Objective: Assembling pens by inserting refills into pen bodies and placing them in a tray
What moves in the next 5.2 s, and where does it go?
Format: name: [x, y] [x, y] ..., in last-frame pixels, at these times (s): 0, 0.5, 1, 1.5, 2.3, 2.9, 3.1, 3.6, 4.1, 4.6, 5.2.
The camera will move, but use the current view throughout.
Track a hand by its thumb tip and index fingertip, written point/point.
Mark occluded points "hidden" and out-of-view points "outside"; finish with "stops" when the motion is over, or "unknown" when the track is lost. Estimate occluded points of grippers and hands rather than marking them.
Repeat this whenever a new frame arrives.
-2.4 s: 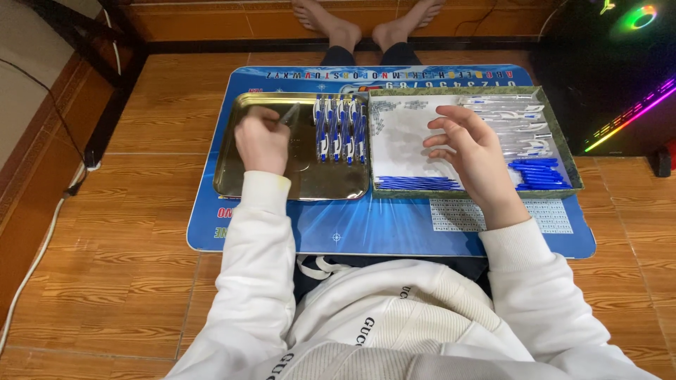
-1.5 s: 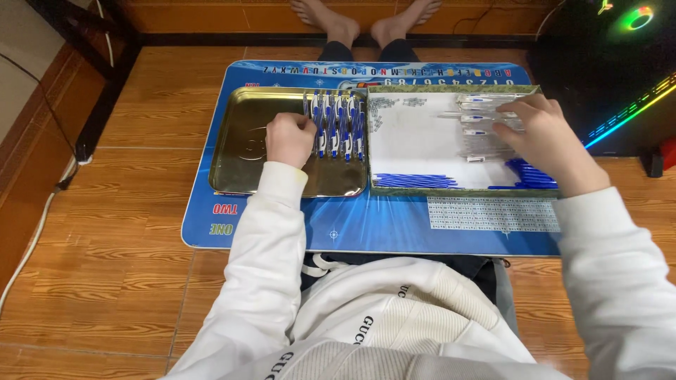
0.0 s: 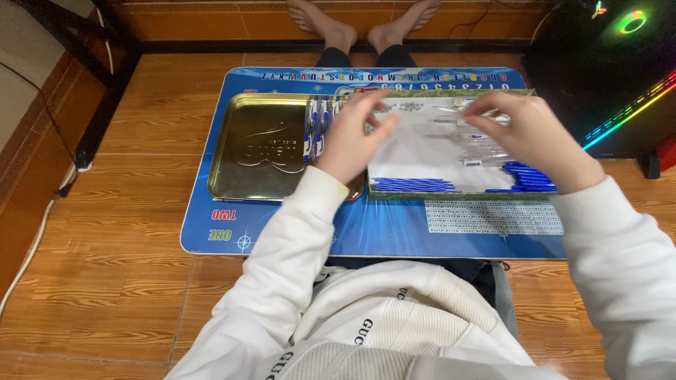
clear pen barrel with white clip: [481, 116] [403, 97] [373, 103] [373, 107] [365, 116] [365, 113] [364, 114] [356, 115] [366, 138] [366, 137] [362, 122]
small metal spring: hidden hidden hidden hidden [405, 90] [387, 96] hidden hidden hidden hidden hidden
thin blue ink refill: hidden hidden hidden hidden hidden hidden hidden [417, 182] [411, 161] [430, 120] [427, 119]
left hand: [394, 119]/[391, 91] [373, 109]/[380, 101] [373, 113]/[378, 96] [374, 114]/[380, 99] [382, 115]/[381, 101] [388, 108]/[387, 106] [386, 107]/[385, 102] [382, 102]/[381, 100] [387, 140]/[392, 136] [391, 136]/[390, 133] [387, 118]/[387, 113]
right hand: [470, 121]/[471, 111] [425, 97]/[417, 89] [402, 120]/[405, 114] [410, 115]/[407, 111] [413, 101]/[405, 88] [397, 97]/[389, 98] [402, 100]/[395, 97] [410, 183]/[416, 181] [419, 168]/[417, 165] [442, 118]/[442, 117] [428, 126]/[428, 124]

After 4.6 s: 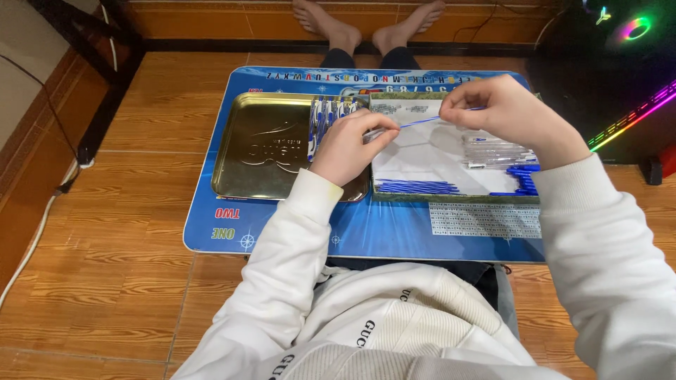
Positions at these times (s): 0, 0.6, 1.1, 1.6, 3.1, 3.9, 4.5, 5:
clear pen barrel with white clip: [369, 135] [365, 120] [375, 125] [369, 118] [376, 126] [400, 134] [400, 136] [405, 129]
thin blue ink refill: [433, 119] [430, 118] [448, 82] [391, 107] [378, 126] hidden hidden hidden
blue pen plunger: hidden hidden hidden hidden [517, 125] [449, 109] [440, 110] [430, 120]
left hand: [394, 135]/[393, 131] [390, 117]/[390, 111] [400, 123]/[399, 119] [392, 114]/[391, 104] [405, 122]/[403, 117] [426, 134]/[431, 127] [421, 128]/[425, 123] [424, 128]/[428, 123]
right hand: [445, 117]/[446, 116] [432, 125]/[431, 123] [438, 93]/[433, 86] [451, 145]/[451, 138] [514, 141]/[518, 131] [450, 112]/[460, 98] [443, 102]/[453, 93] [439, 120]/[436, 131]

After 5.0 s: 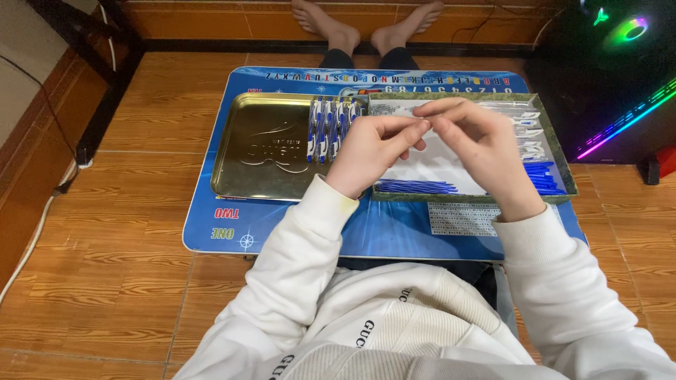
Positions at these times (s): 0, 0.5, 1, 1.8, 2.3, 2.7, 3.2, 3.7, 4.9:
clear pen barrel with white clip: [401, 129] [374, 108] [281, 122] [301, 115] [309, 117] [310, 118] hidden hidden [301, 130]
blue pen plunger: [427, 119] [373, 97] [277, 74] hidden hidden hidden hidden hidden hidden
clear pen barrel with white clip: hidden hidden hidden hidden hidden hidden [499, 118] [502, 115] [366, 107]
left hand: [421, 128]/[425, 123] [378, 108]/[381, 81] [287, 84]/[271, 75] [306, 122]/[304, 120] [315, 118]/[315, 116] [315, 116]/[312, 113] [318, 114]/[316, 108] [334, 115]/[334, 106] [369, 113]/[366, 102]
right hand: [436, 120]/[433, 130] [474, 112]/[458, 104] [473, 116]/[458, 115] [471, 118]/[457, 118] [496, 123]/[500, 104] [501, 126]/[502, 112] [503, 124]/[504, 111] [503, 119]/[508, 112] [401, 114]/[399, 110]

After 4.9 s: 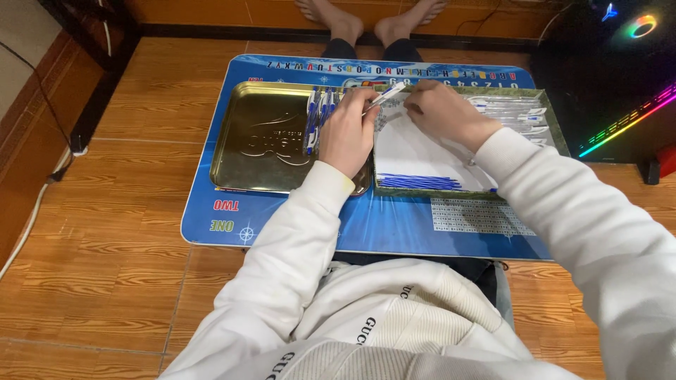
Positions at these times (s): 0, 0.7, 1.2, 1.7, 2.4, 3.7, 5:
clear pen barrel with white clip: [377, 101] [381, 105] [379, 98] [380, 113] [378, 117] [375, 135] [376, 118]
small metal spring: hidden hidden [441, 85] [405, 95] [402, 98] hidden hidden
thin blue ink refill: hidden hidden hidden hidden hidden [430, 138] [382, 115]
left hand: [379, 107]/[377, 96] [384, 111]/[383, 100] [373, 116]/[395, 77] [393, 113]/[400, 91] [395, 115]/[400, 91] [398, 132]/[394, 128] [403, 112]/[399, 107]
right hand: [410, 110]/[407, 105] [420, 100]/[417, 101] [425, 90]/[416, 83] [412, 96]/[411, 89] [408, 98]/[406, 93] [432, 145]/[433, 138] [470, 154]/[477, 148]

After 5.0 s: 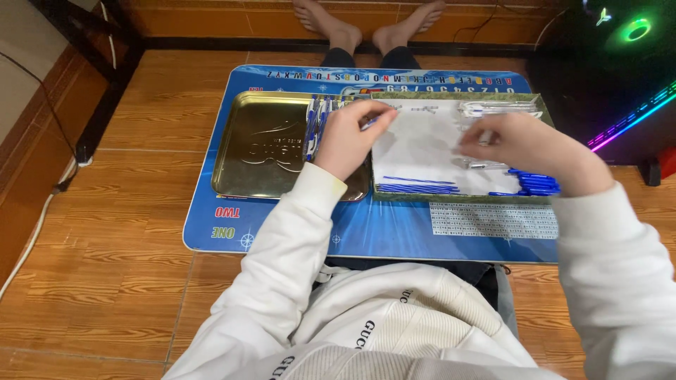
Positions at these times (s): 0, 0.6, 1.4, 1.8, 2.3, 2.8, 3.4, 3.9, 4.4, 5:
clear pen barrel with white clip: [369, 122] [359, 112] [402, 132] [404, 133] [404, 134] [409, 137] [402, 129] [322, 108] [265, 100] [260, 94]
blue pen plunger: hidden [523, 167] [460, 120] [446, 115] [446, 113] [448, 119] [424, 119] [337, 95] [259, 73] [219, 73]
left hand: [394, 116]/[391, 111] [386, 105]/[387, 102] [430, 134]/[433, 129] [430, 133]/[434, 128] [428, 133]/[434, 128] [435, 134]/[441, 125] [428, 121]/[430, 119] [327, 100]/[338, 86] [267, 85]/[263, 75] [236, 75]/[229, 78]
right hand: [461, 155]/[469, 149] [523, 180]/[521, 170] [475, 104]/[471, 90] [458, 103]/[463, 94] [451, 113]/[465, 102] [456, 107]/[470, 104] [443, 120]/[423, 131] [468, 122]/[460, 100] [467, 127]/[460, 105] [465, 128]/[463, 103]

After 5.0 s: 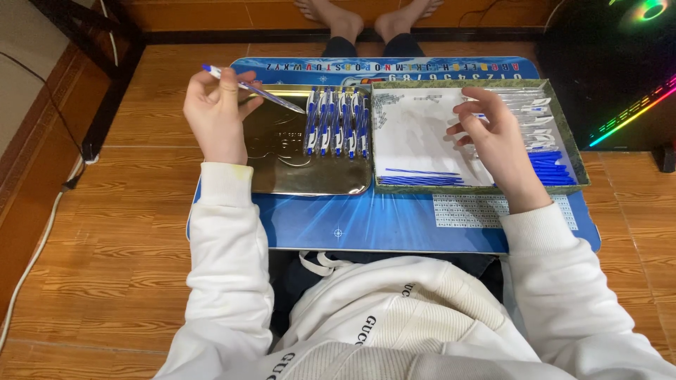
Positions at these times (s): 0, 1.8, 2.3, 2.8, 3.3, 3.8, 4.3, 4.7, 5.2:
clear pen barrel with white clip: [254, 90] [297, 111] [299, 112] [296, 117] [293, 123] stops
clear pen barrel with white clip: hidden hidden hidden hidden hidden hidden [498, 107] [498, 104] [386, 67]
left hand: [228, 71]/[222, 74] [296, 119]/[296, 123] [296, 118]/[294, 122] [340, 95]/[338, 99] [377, 107]/[376, 106] [372, 104]/[371, 104] [372, 107]/[372, 106] [377, 107]/[377, 105] [374, 91]/[376, 70]

